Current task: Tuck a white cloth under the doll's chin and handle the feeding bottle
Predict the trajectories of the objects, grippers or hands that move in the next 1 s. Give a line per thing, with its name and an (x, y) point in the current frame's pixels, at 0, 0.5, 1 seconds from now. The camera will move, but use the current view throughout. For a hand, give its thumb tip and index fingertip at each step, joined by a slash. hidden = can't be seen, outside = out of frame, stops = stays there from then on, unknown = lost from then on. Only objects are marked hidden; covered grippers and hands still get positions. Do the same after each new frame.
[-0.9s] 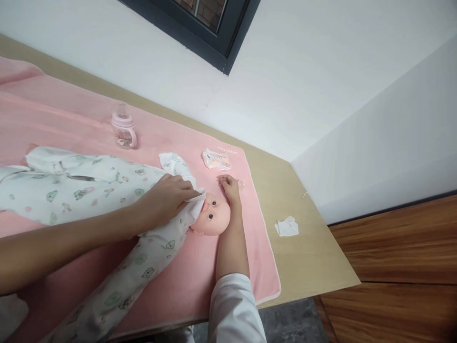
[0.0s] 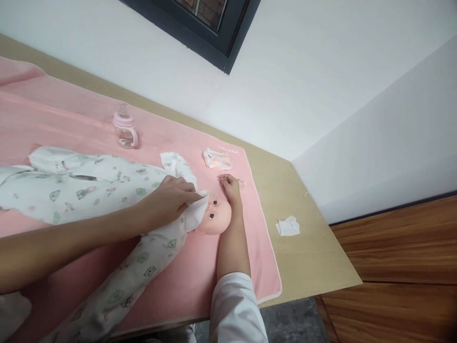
small white cloth: (196, 210) (190, 179) (166, 164)
left hand: (186, 197)/(195, 207) (186, 179)/(193, 185) (167, 165)/(175, 174)
right hand: (222, 178)/(219, 176) (222, 177)/(223, 172) (196, 179)/(200, 144)

